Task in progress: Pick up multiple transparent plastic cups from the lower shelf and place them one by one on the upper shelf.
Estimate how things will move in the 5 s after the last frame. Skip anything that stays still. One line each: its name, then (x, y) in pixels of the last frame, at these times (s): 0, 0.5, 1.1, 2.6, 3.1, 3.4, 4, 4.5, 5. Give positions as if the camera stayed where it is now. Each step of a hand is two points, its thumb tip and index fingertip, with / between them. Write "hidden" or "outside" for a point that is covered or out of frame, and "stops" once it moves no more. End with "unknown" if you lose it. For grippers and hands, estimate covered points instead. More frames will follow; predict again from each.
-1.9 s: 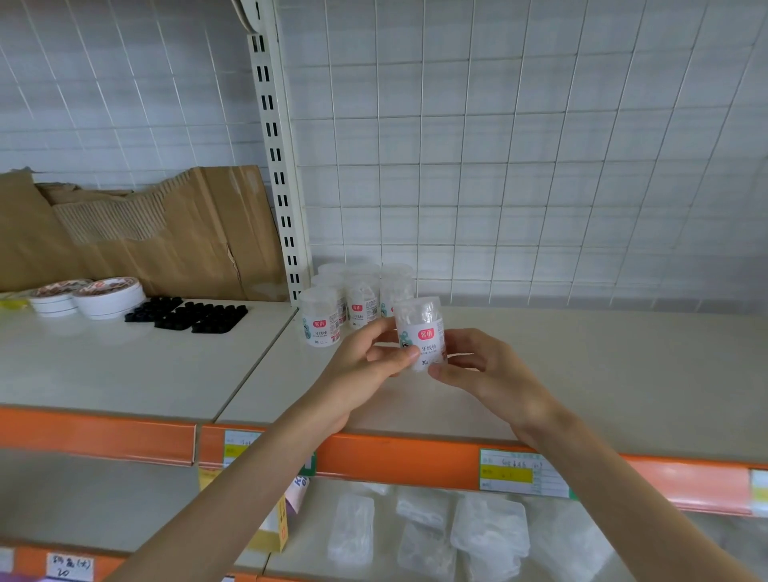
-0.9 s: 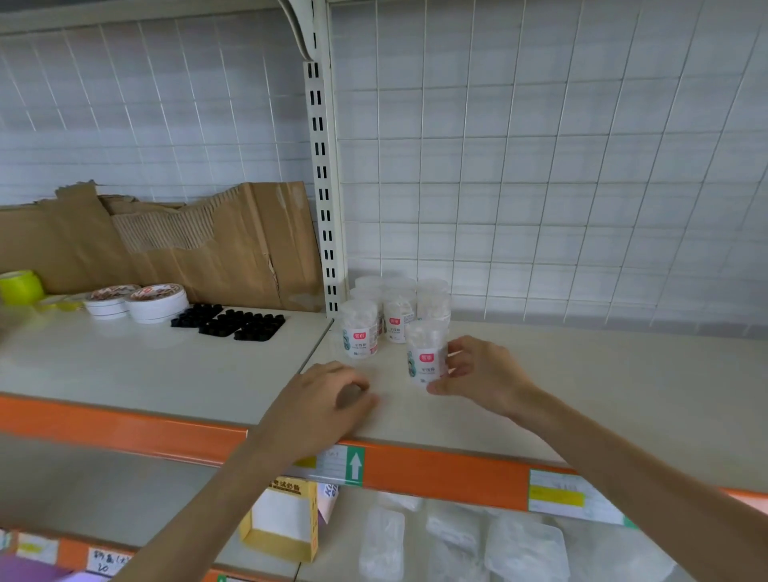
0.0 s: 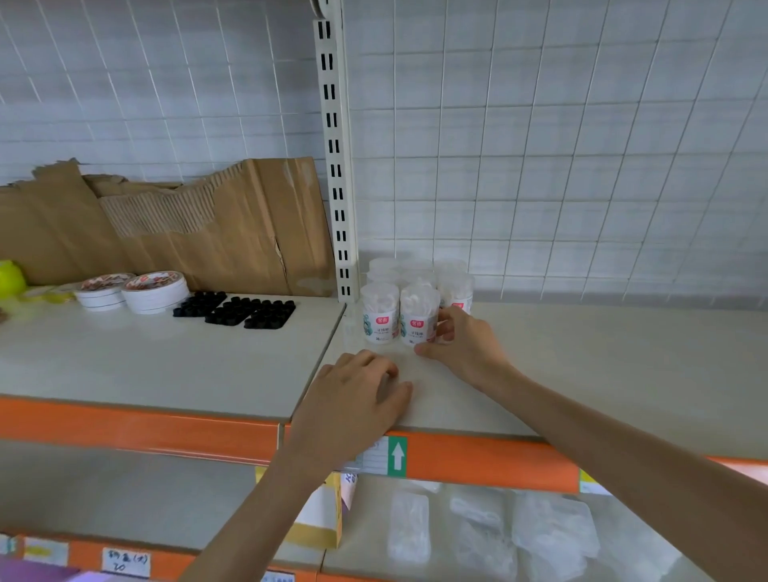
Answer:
clear plastic cup with label: hidden hidden hidden hidden (719, 455) (722, 458) (725, 453) (710, 537) outside
clear plastic cup with label: hidden hidden hidden (727, 468) (758, 477) outside outside (723, 533) (714, 581)
left hand: (410, 381)/(398, 376) (406, 379)/(395, 375) (481, 397)/(434, 367) (646, 463)/(619, 432) (718, 469)/(711, 419) (721, 472)/(714, 437) (692, 459)/(710, 417) (738, 564)/(691, 495) outside/(638, 555)
right hand: (414, 348)/(429, 322) (415, 348)/(434, 322) (547, 393)/(549, 353) outside/(736, 470) (765, 491)/(756, 454) outside outside (738, 579)/(740, 518) outside/(734, 565)

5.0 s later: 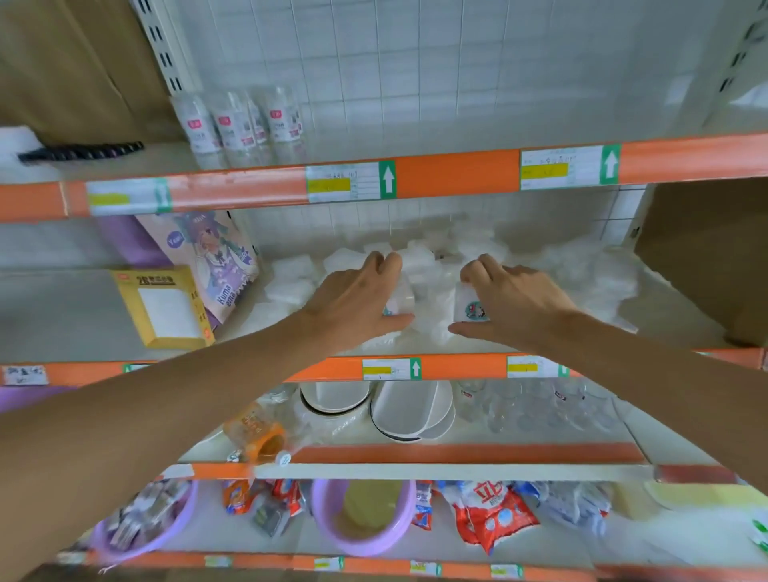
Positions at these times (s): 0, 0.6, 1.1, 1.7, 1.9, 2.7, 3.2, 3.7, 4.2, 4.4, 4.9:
clear plastic cup with label: (400, 299) (152, 119) outside (111, 2) outside outside outside outside (186, 33) (191, 45) (200, 55)
clear plastic cup with label: (472, 305) (385, 203) (319, 83) (322, 102) (324, 88) stops
left hand: (411, 311)/(387, 272) (306, 233)/(286, 171) (238, 114)/(208, 71) (253, 122)/(235, 97) (251, 106)/(238, 101) (207, 51)/(219, 58) (239, 95)/(238, 91) (233, 98)/(246, 93) (215, 140)/(227, 139) (200, 144)/(227, 163) (199, 143)/(224, 160)
right hand: (446, 321)/(465, 273) (347, 234)/(357, 179) (308, 104)/(332, 75) (308, 117)/(344, 106) (298, 80)/(335, 99) (231, 140)/(247, 117) (235, 115)/(246, 91) (244, 124)/(253, 93) (255, 147)/(284, 121) (257, 146)/(289, 119) (262, 144)/(289, 124)

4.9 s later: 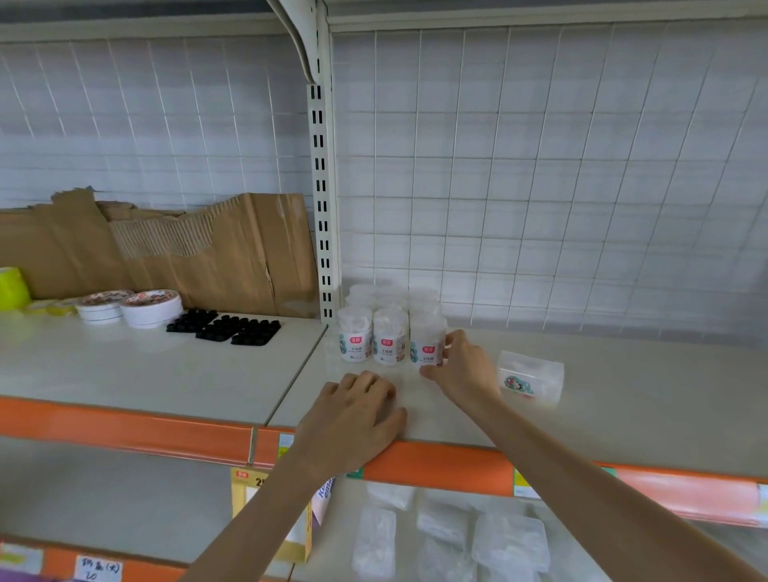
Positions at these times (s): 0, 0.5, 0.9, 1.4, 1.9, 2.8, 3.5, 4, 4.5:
clear plastic cup with label: (530, 377) (530, 377) (530, 377) (525, 378) (435, 378) (432, 367) (422, 368) (419, 373) (383, 371)
left hand: (400, 408)/(393, 392) (398, 408)/(392, 395) (400, 409)/(393, 398) (394, 399)/(394, 381) (430, 357)/(436, 372) (416, 365)/(415, 364) (423, 374)/(425, 358) (408, 387)/(407, 355) (323, 383)/(324, 384)
right hand: (421, 369)/(444, 348) (419, 365)/(445, 346) (463, 352)/(465, 331) (520, 366)/(536, 359) (437, 397)/(436, 334) (418, 388)/(437, 369) (427, 401)/(434, 363) (426, 409)/(434, 376) (380, 407)/(390, 378)

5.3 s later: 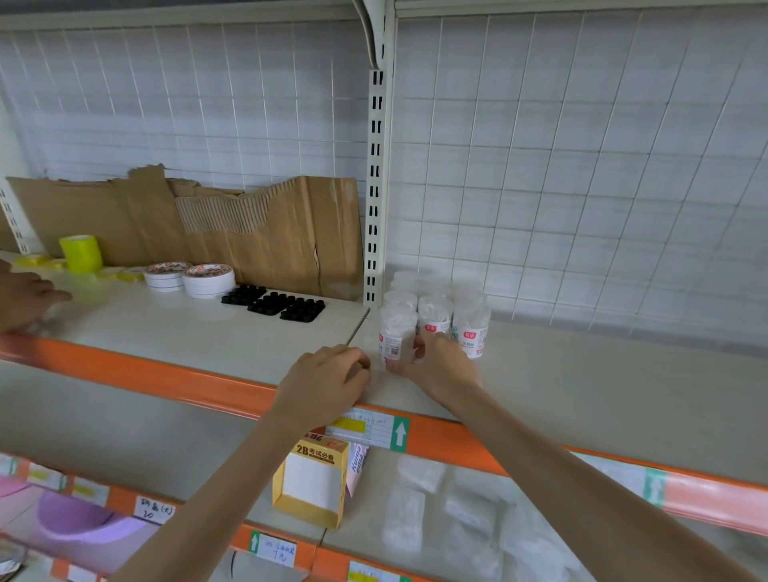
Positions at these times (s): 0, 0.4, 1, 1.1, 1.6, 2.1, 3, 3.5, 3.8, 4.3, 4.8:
clear plastic cup with label: hidden hidden hidden hidden hidden hidden hidden hidden (577, 436) (588, 448) (617, 452)
left hand: (363, 367)/(365, 366) (365, 368)/(366, 365) (362, 364)/(364, 358) (371, 371)/(369, 357) (544, 498)/(521, 443) outside (590, 447)/(570, 438) (582, 455)/(560, 437) (552, 443)/(551, 412) (532, 447)/(532, 414) (534, 441)/(538, 413)
right hand: (389, 358)/(406, 353) (384, 357)/(411, 347) (417, 362)/(433, 358) (440, 366)/(451, 352) (635, 489)/(633, 464) outside (627, 463)/(622, 458) (578, 450)/(582, 428) (567, 443)/(583, 428) (590, 454)/(595, 421) (619, 462)/(625, 427)

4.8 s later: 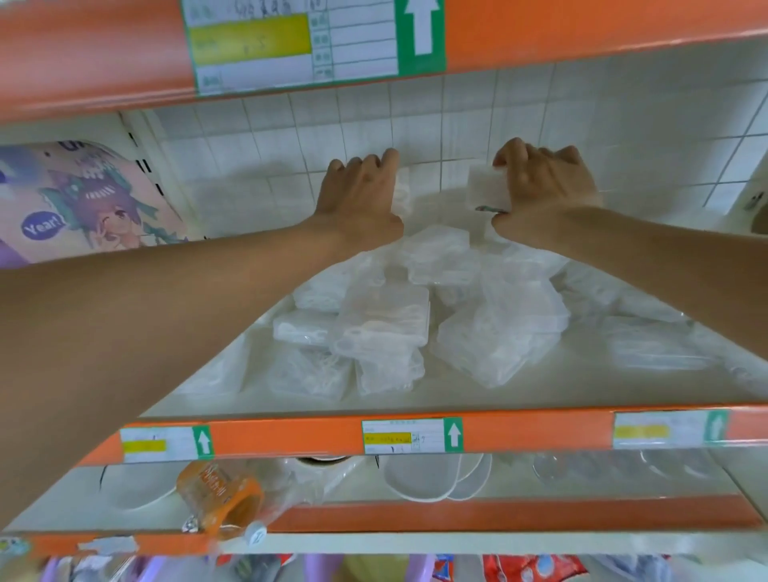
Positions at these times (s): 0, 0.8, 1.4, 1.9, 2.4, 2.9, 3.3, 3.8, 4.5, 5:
clear plastic cup with label: (400, 196) (341, 301) hidden hidden outside outside outside outside outside outside
clear plastic cup with label: (488, 190) (454, 285) (493, 272) outside outside outside stops
left hand: (384, 217)/(385, 177) (367, 317)/(334, 247) (162, 386)/(141, 178) outside outside outside outside outside outside outside
right hand: (500, 215)/(504, 162) (429, 307)/(456, 235) (427, 415)/(483, 240) outside outside outside outside outside (29, 34)/outside (13, 8)/outside

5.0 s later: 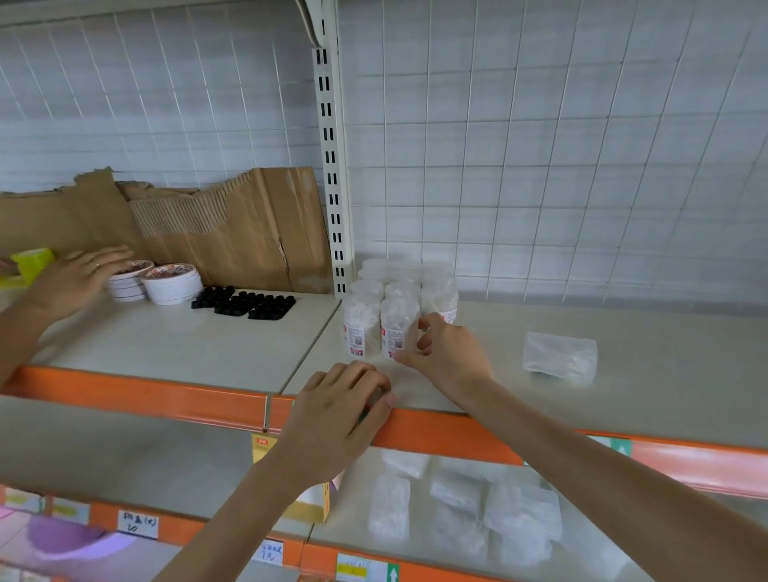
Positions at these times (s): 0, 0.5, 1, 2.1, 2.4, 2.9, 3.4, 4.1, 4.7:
clear plastic cup with label: (560, 358) (560, 358) (560, 358) (467, 338) (478, 345) (488, 346) (479, 341) (478, 345) (482, 357)
left hand: (387, 392)/(383, 396) (389, 393)/(384, 397) (410, 388)/(409, 389) (464, 345)/(444, 338) (470, 355)/(457, 344) (482, 354)/(467, 346) (459, 349)/(457, 334) (457, 355)/(465, 336) (468, 367)/(461, 338)
right hand: (393, 350)/(415, 326) (399, 359)/(422, 325) (544, 332)/(553, 314) (479, 364)/(461, 353) (485, 386)/(477, 352) (477, 391)/(484, 353) (492, 375)/(483, 343) (493, 382)/(487, 348) (485, 403)/(488, 367)

